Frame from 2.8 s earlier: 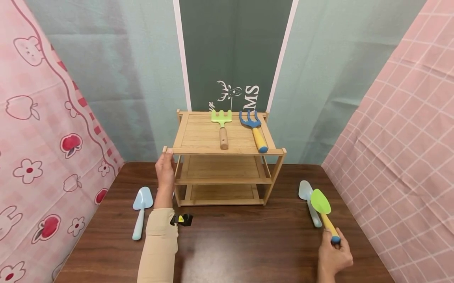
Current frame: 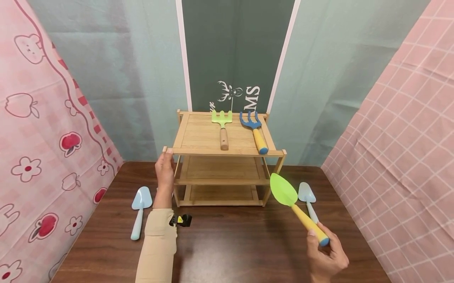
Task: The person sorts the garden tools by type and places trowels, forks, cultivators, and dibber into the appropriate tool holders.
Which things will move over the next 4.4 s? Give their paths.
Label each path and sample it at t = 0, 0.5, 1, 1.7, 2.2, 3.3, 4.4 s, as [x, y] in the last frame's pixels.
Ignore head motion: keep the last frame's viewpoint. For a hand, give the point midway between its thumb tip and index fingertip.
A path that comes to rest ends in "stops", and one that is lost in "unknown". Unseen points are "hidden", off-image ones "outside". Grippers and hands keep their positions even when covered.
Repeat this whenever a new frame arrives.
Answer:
green trowel with yellow handle: [296, 208] [285, 201] [272, 191] [266, 182] [263, 176] [256, 167] [253, 167]
right hand: [326, 232] [311, 221] [292, 211] [284, 201] [277, 191] [267, 174] [263, 182]

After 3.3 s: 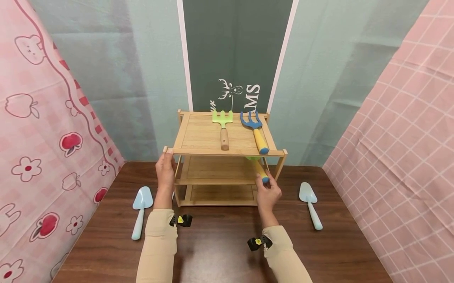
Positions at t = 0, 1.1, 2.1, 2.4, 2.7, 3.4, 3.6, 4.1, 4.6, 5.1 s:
right hand: [268, 174] [264, 182] [265, 180] [268, 181] [267, 191] [277, 211] [280, 213] [293, 217] [305, 220] [315, 225]

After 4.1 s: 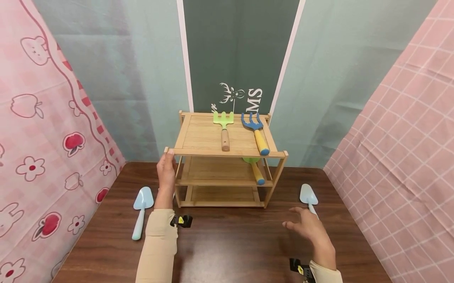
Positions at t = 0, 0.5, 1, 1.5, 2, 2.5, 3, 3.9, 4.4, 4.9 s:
light blue trowel: [311, 206] [311, 206] [311, 206] [311, 206] [311, 206] [311, 206] [311, 207] [315, 213] [315, 215] [310, 209]
right hand: [294, 219] [306, 221] [315, 227] [319, 229] [325, 230] [327, 231] [323, 229] [332, 229] [330, 232] [327, 230]

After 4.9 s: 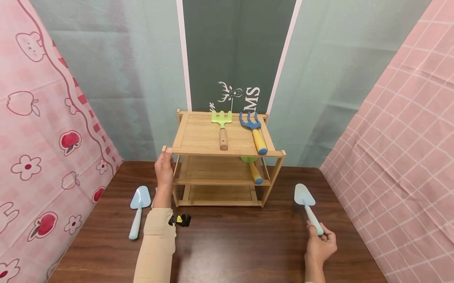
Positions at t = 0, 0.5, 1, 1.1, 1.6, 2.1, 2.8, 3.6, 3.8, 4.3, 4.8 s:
light blue trowel: [307, 208] [306, 207] [300, 208] [298, 208] [293, 208] [286, 204] [267, 194] [250, 186] [246, 183] [237, 178] [234, 172]
right hand: [323, 228] [325, 229] [323, 233] [322, 234] [317, 233] [309, 228] [290, 215] [269, 203] [264, 200] [251, 194] [245, 185]

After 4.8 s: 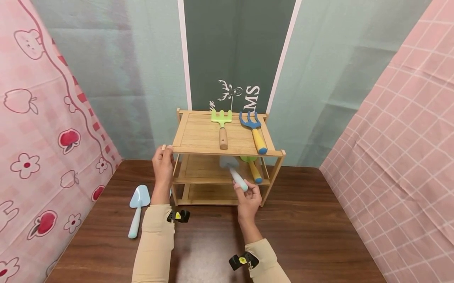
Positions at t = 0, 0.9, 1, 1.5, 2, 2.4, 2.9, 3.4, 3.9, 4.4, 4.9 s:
light blue trowel: [233, 171] [229, 166] [228, 166] [224, 165] stops
right hand: [244, 185] [237, 175] [235, 175] [228, 180] [226, 180] [226, 181] [233, 182] [245, 187] [266, 177] [290, 158] [289, 149]

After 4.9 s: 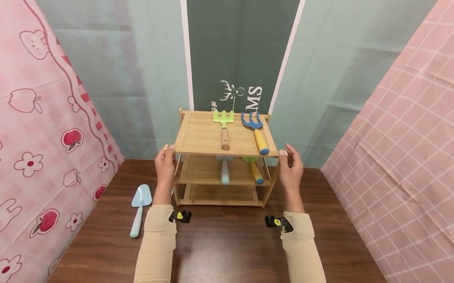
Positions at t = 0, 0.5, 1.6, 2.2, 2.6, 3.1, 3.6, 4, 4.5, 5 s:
left hand: [176, 152] [175, 150] [170, 158] [173, 178] [174, 192] [174, 202] [174, 212] [172, 212] [164, 215] [159, 220]

